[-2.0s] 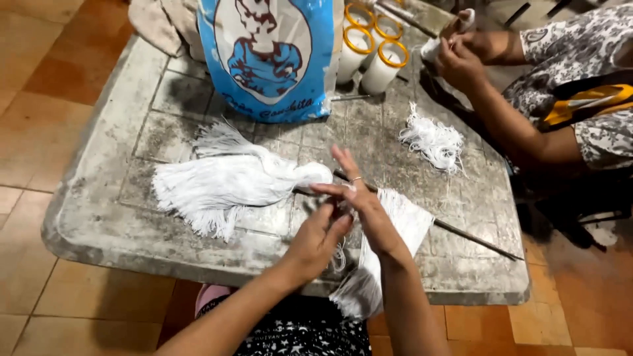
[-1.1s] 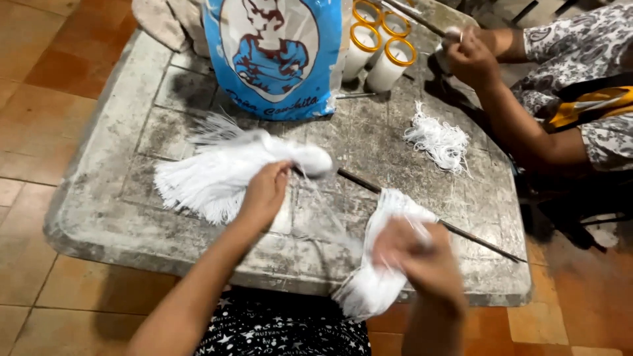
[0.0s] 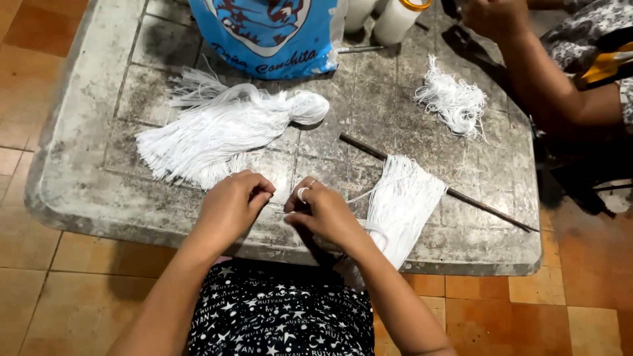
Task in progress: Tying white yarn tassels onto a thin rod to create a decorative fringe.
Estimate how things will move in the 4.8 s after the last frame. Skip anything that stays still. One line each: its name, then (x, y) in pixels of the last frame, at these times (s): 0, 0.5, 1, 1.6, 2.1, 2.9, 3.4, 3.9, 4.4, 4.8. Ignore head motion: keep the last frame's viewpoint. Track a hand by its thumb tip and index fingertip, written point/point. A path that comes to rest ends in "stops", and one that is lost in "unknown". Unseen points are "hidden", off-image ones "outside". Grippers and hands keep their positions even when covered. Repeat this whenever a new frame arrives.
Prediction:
small bunch of white yarn strands: (305, 196) (348, 181) (369, 181) (346, 170) (357, 183) (370, 180) (364, 187) (348, 192) (364, 179) (350, 185)
left hand: (270, 199)/(270, 196) (303, 185)/(304, 177) (336, 190)/(335, 163) (322, 181)/(322, 179) (324, 189)/(321, 193) (338, 192)/(335, 193) (333, 191)/(337, 186) (316, 178)/(326, 188) (329, 185)/(329, 195) (332, 184)/(326, 182)
right hand: (287, 223)/(291, 210) (308, 184)/(321, 178) (318, 180)/(333, 178) (316, 187)/(317, 176) (317, 195)/(318, 187) (334, 186)/(339, 182) (338, 188)/(338, 192) (346, 189)/(334, 198) (354, 184)/(337, 173) (334, 197)/(335, 197)

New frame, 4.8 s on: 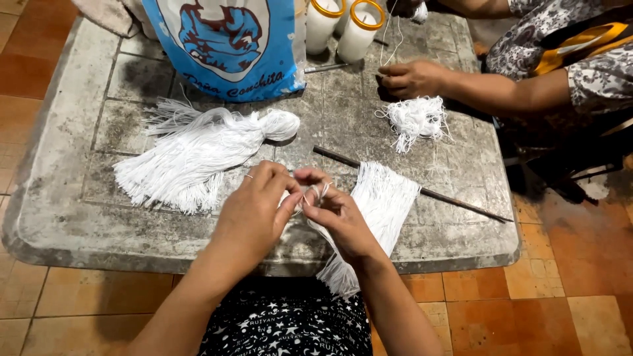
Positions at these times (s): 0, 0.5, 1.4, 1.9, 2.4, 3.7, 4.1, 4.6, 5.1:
small bunch of white yarn strands: (316, 198) (312, 216) (322, 202) (331, 155) (325, 182) (321, 184) (422, 177) (347, 203) (341, 211)
left hand: (299, 198)/(294, 197) (303, 224)/(309, 229) (261, 157)/(251, 129) (269, 183)/(268, 165) (268, 181)/(269, 171) (267, 179)/(269, 171) (258, 175)/(263, 158) (316, 197)/(330, 176) (317, 194)/(332, 189)
right hand: (300, 211)/(303, 210) (338, 168)/(286, 159) (332, 165)/(324, 178) (298, 159)/(306, 139) (284, 147)/(289, 138) (289, 164)/(295, 160) (387, 203)/(395, 204) (320, 180)/(329, 175) (324, 193)/(322, 181)

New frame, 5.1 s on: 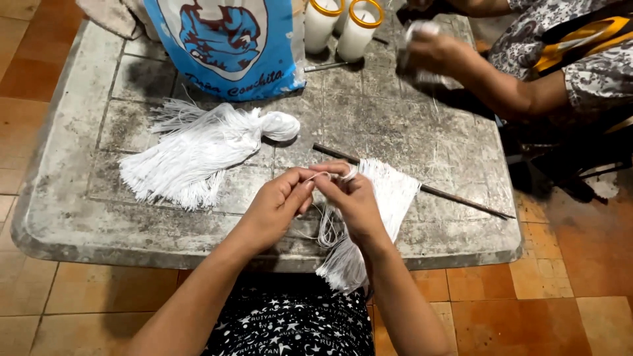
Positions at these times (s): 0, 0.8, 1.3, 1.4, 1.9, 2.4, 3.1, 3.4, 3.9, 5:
small bunch of white yarn strands: (334, 200) (372, 180) (296, 179) (295, 178) (285, 186) (302, 180) (306, 184) (295, 186) (304, 183) (316, 169)
left hand: (310, 182)/(325, 178) (257, 189)/(252, 183) (238, 220)/(232, 221) (240, 223)/(232, 223) (253, 211)/(246, 212) (261, 170)/(266, 180) (255, 222)/(249, 221) (268, 205)/(257, 201) (250, 176)/(276, 176) (266, 196)/(274, 201)
right hand: (317, 182)/(316, 172) (390, 163)/(382, 176) (274, 184)/(269, 179) (276, 185)/(270, 180) (260, 213)/(253, 191) (273, 200)/(273, 196) (280, 193)/(280, 193) (272, 205)/(269, 203) (274, 202)/(275, 198) (277, 186)/(279, 174)

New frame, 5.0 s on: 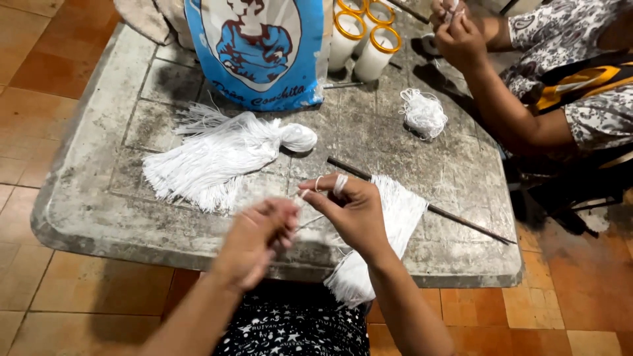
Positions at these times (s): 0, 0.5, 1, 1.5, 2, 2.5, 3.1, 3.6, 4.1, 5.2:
small bunch of white yarn strands: (337, 186) (350, 225) (355, 207) (352, 215) (353, 213) (348, 219) (337, 228) (340, 223) (349, 225) (325, 225)
left hand: (287, 208)/(293, 213) (326, 217)/(328, 205) (341, 247)/(337, 248) (329, 201)/(327, 203) (321, 202)/(321, 206) (321, 203)/(320, 199) (321, 200)/(318, 196) (308, 195)/(307, 195) (306, 193)/(305, 193) (315, 198)/(318, 189)
right hand: (299, 199)/(302, 188) (330, 217)/(333, 211) (337, 204)/(343, 201) (335, 214)/(353, 199) (333, 207)/(345, 195) (341, 199)/(347, 193) (319, 214)/(318, 208) (323, 213)/(324, 212) (328, 210)/(325, 208) (324, 206)/(313, 205)

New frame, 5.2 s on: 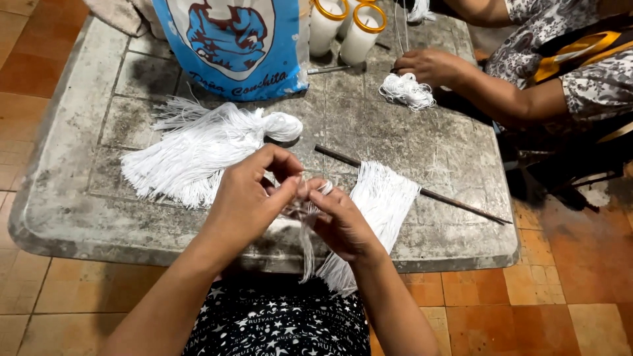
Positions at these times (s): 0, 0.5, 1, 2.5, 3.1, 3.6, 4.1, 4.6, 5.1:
small bunch of white yarn strands: (310, 210) (312, 211) (307, 210) (314, 211) (301, 216) (300, 219) (301, 219) (304, 216) (292, 226)
left hand: (297, 182)/(299, 173) (293, 165)/(290, 157) (307, 198)/(303, 202) (289, 199)/(298, 220) (294, 209)/(300, 224) (289, 210)/(301, 229) (291, 218)/(298, 231) (295, 228)/(286, 208) (312, 222)/(305, 209)
right hand: (308, 191)/(298, 191) (294, 204)/(294, 200) (314, 189)/(308, 185) (313, 186)/(307, 192) (318, 190)/(317, 206) (331, 189)/(295, 195) (331, 183)/(305, 193) (333, 184)/(306, 173) (316, 199)/(282, 180)

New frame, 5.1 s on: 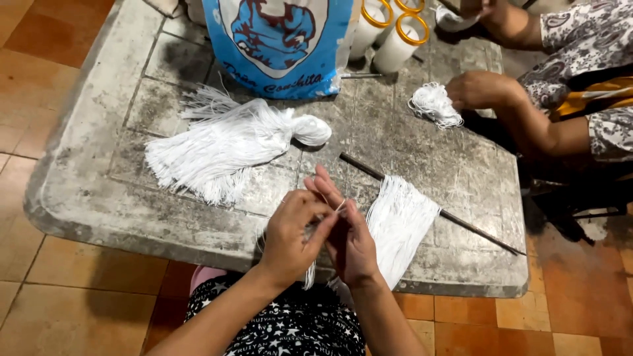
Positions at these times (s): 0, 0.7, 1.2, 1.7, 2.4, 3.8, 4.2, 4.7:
small bunch of white yarn strands: (318, 225) (339, 180) (338, 190) (386, 202) (431, 181) (359, 192) (360, 191) (342, 209)
left hand: (337, 224)/(331, 209) (296, 158)/(303, 152) (295, 156)/(303, 152) (285, 151)/(303, 134) (310, 206)/(327, 190) (279, 199)/(272, 187) (273, 197)/(265, 197) (265, 208)/(258, 206)
right hand: (350, 202)/(315, 179) (339, 130)/(335, 126) (320, 176)/(325, 165) (359, 219)/(361, 215) (397, 171)/(405, 166) (339, 201)/(346, 200) (340, 204)/(348, 202) (285, 217)/(284, 213)

